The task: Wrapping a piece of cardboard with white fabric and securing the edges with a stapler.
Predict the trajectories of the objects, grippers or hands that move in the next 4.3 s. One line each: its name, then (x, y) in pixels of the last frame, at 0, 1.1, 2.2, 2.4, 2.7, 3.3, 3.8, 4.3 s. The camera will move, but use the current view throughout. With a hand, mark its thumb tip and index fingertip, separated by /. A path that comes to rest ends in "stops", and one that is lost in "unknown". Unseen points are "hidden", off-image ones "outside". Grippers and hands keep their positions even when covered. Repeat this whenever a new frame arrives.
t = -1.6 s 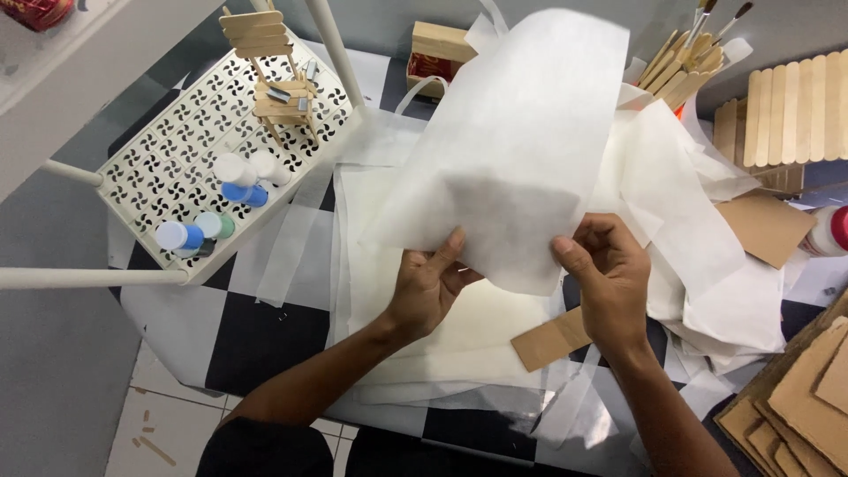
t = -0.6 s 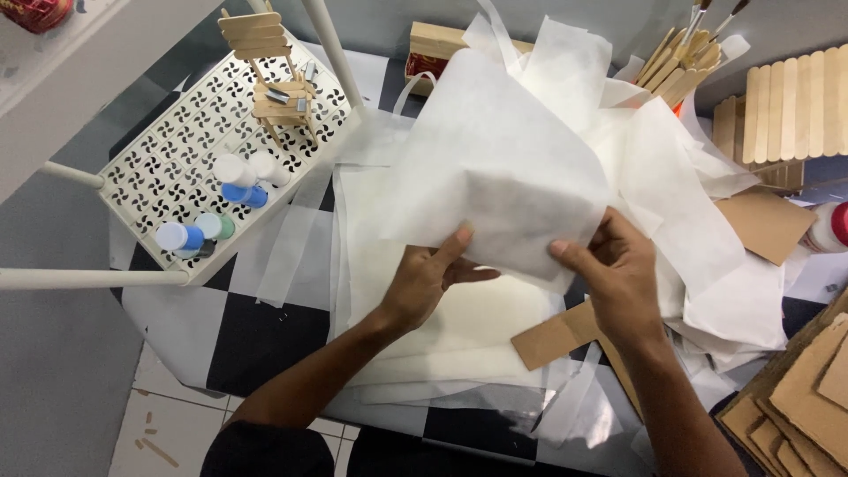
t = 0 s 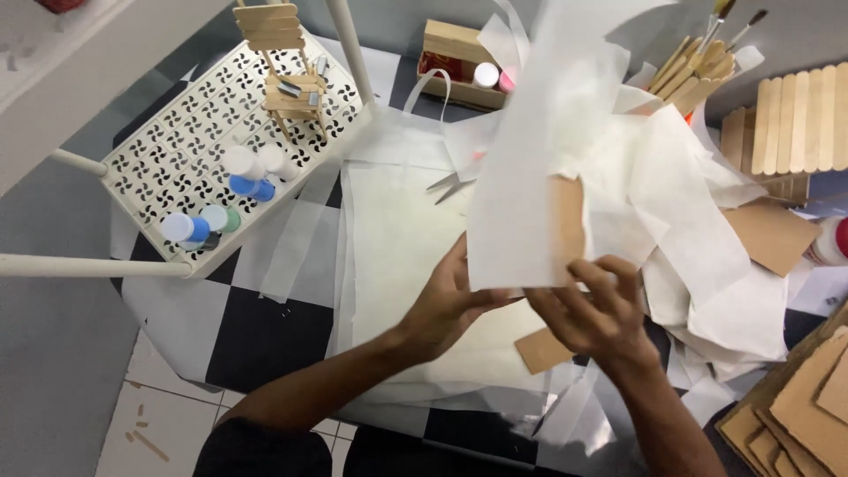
white fabric sheet: (537, 152) (487, 186) (503, 179) (506, 178) (487, 158) (481, 153) stops
cardboard square with white wrapped edges: (563, 228) (536, 263) (537, 257) (542, 255) (527, 236) stops
left hand: (514, 293)/(505, 228) (518, 285)/(511, 252) (521, 281)/(499, 258) (518, 274)/(500, 259) (500, 260)/(483, 247) (497, 253)/(477, 234) (499, 253)/(475, 229) (504, 251)/(474, 226)
right hand: (542, 270)/(541, 298) (586, 237)/(576, 218) (568, 230)/(572, 233) (569, 227)/(573, 229) (554, 231)/(552, 229) (539, 240)/(544, 231) stops

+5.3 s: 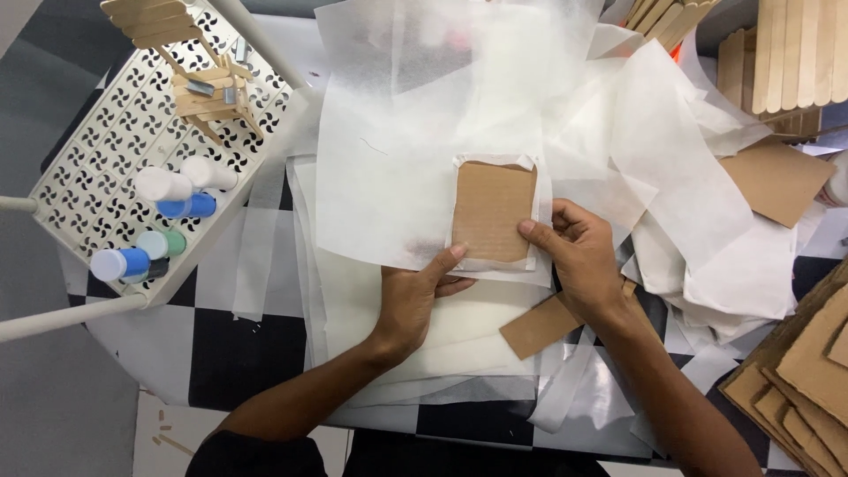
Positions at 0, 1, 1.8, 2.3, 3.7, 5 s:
white fabric sheet: (435, 133) (430, 150) (425, 139) (425, 133) (436, 133) (506, 157)
cardboard square with white wrapped edges: (493, 212) (495, 223) (479, 201) (472, 198) (499, 195) (534, 253)
left hand: (465, 244)/(433, 216) (481, 275)/(472, 257) (463, 257)/(453, 246) (461, 249)/(452, 242) (498, 273)/(475, 227) (498, 293)/(489, 267)
right hand: (512, 220)/(516, 209) (518, 233)/(522, 224) (548, 214)/(540, 198) (488, 256)/(492, 246) (506, 252)/(510, 254) (588, 198)/(598, 179)

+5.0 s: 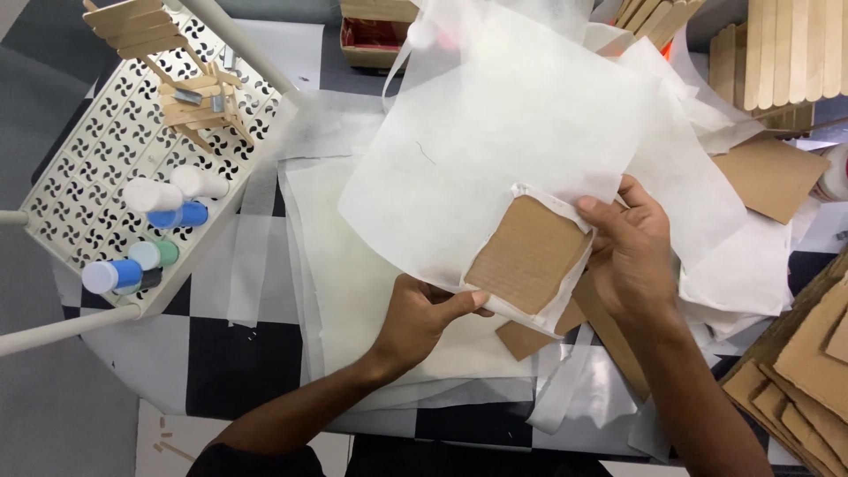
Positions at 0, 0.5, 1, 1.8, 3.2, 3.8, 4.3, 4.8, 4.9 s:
white fabric sheet: (497, 159) (501, 158) (503, 160) (489, 169) (402, 133) (406, 137) stops
cardboard square with white wrapped edges: (527, 254) (529, 255) (530, 256) (528, 264) (436, 180) (441, 184) (468, 202) stops
long white fabric offcut: (689, 152) (689, 152) (689, 152) (689, 152) (686, 126) (692, 136) (677, 133) (710, 112) (699, 123)
left hand: (492, 297)/(483, 269) (486, 295)/(492, 287) (490, 295)/(494, 283) (491, 308)/(489, 267) (425, 239)/(427, 245) (428, 242)/(433, 247) (449, 256)/(450, 262) (452, 255)/(441, 281) (449, 253)/(446, 268)
right hand: (580, 198)/(590, 178) (576, 217)/(586, 180) (578, 216)/(591, 180) (566, 219)/(575, 187) (615, 225)/(593, 205) (600, 262)/(586, 218) (630, 259)/(636, 242) (683, 230)/(669, 219) (646, 243)/(638, 225)

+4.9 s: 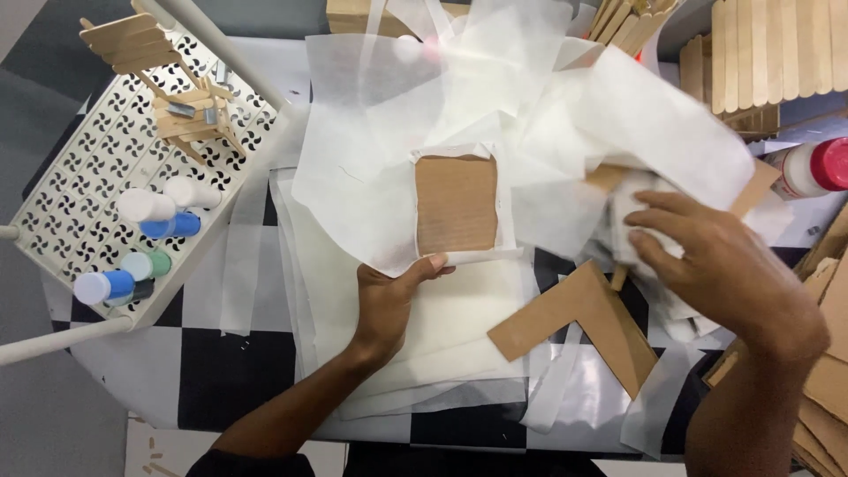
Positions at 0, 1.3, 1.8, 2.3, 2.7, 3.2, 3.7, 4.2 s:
white fabric sheet: (401, 146) (365, 109) (371, 116) (368, 118) (366, 115) (367, 120) (350, 123) (353, 127)
cardboard square with white wrapped edges: (456, 204) (333, 148) (362, 154) (346, 148) (345, 148) (345, 148) (330, 146) (336, 146)
orange and black stapler: hidden hidden hidden (440, 138) (440, 138) (447, 161) (420, 152) (485, 88)
black-handled scissors: hidden hidden hidden hidden hidden hidden (454, 91) (491, 61)
long white fabric offcut: (672, 126) (692, 189) (673, 199) stops
translucent white fabric offcut: (559, 186) (559, 186) (511, 208) (504, 233) stops
left hand: (442, 255)/(440, 269) (353, 220)/(336, 197) (374, 221)/(357, 193) (362, 214)/(337, 181) (361, 215)/(339, 183) (360, 215)/(339, 185) (350, 214)/(336, 193) (355, 215)/(344, 196)
right hand: (629, 240)/(621, 224) (558, 219)/(545, 170) (450, 142)/(433, 132) (471, 149)/(440, 118) (471, 158)/(439, 126) (463, 163)/(449, 147) (454, 104)/(450, 131) (532, 24)/(516, 48)

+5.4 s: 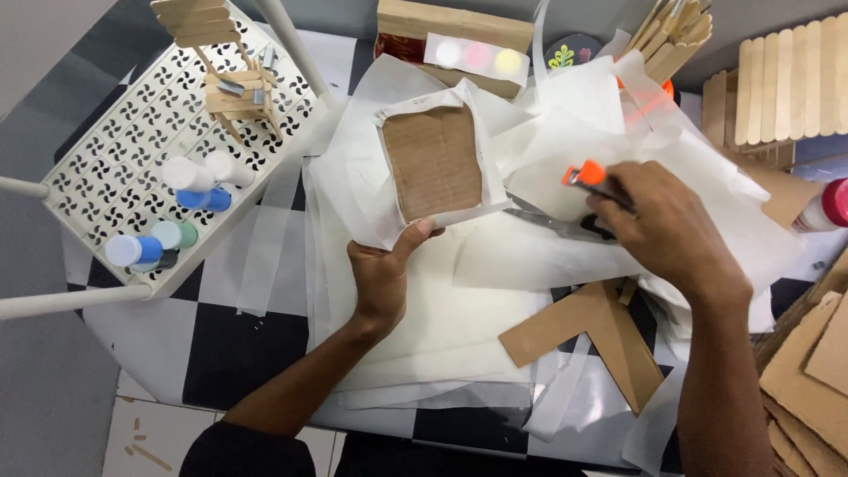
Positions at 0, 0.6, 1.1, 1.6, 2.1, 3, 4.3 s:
white fabric sheet: (404, 146) (413, 149) (414, 151) (413, 153) (429, 163) (512, 111) (508, 142)
cardboard square with white wrapped edges: (433, 162) (445, 169) (452, 174) (453, 173) (481, 196) hidden (467, 201)
orange and black stapler: (599, 186) (531, 264) (498, 265) (526, 260) (545, 270) (616, 292) (519, 313)
left hand: (431, 221)/(424, 215) (437, 233)/(430, 215) (442, 239)/(439, 224) (441, 244)/(439, 231) (480, 248)/(470, 222) (512, 316)/(523, 310) (469, 263)/(465, 268)
right hand: (593, 203)/(615, 207) (539, 244)/(507, 249) (504, 244)/(485, 245) (496, 262)/(514, 235) (506, 251)/(535, 228) (568, 184)/(560, 199) (501, 277)/(511, 285)

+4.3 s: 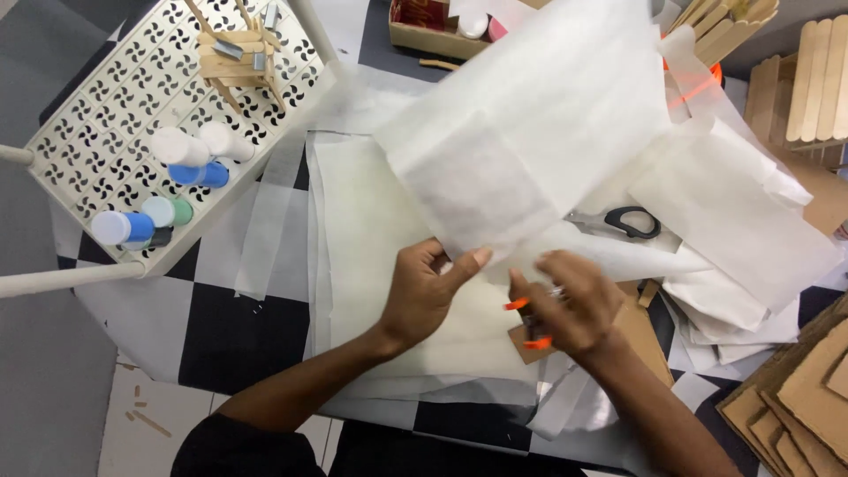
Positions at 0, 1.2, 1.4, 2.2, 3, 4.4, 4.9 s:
white fabric sheet: (530, 126) (564, 144) (556, 146) (555, 146) (552, 144) (548, 145) (535, 150)
cardboard square with white wrapped edges: (480, 189) (517, 217) (522, 214) (517, 212) (518, 209) (510, 220) (494, 229)
orange and black stapler: (534, 322) (602, 263) (607, 259) (611, 259) (608, 259) (586, 263) (552, 290)
left hand: (479, 257)/(473, 261) (508, 274)/(508, 242) (460, 230)/(458, 206) (457, 228)/(458, 208) (471, 230)/(453, 200) (510, 266)/(504, 261) (499, 265)/(491, 257)
right hand: (512, 275)/(523, 284) (544, 256)/(586, 238) (548, 249)/(589, 231) (554, 248)/(592, 228) (552, 251)/(590, 233) (550, 250)/(567, 232) (544, 256)/(532, 276)

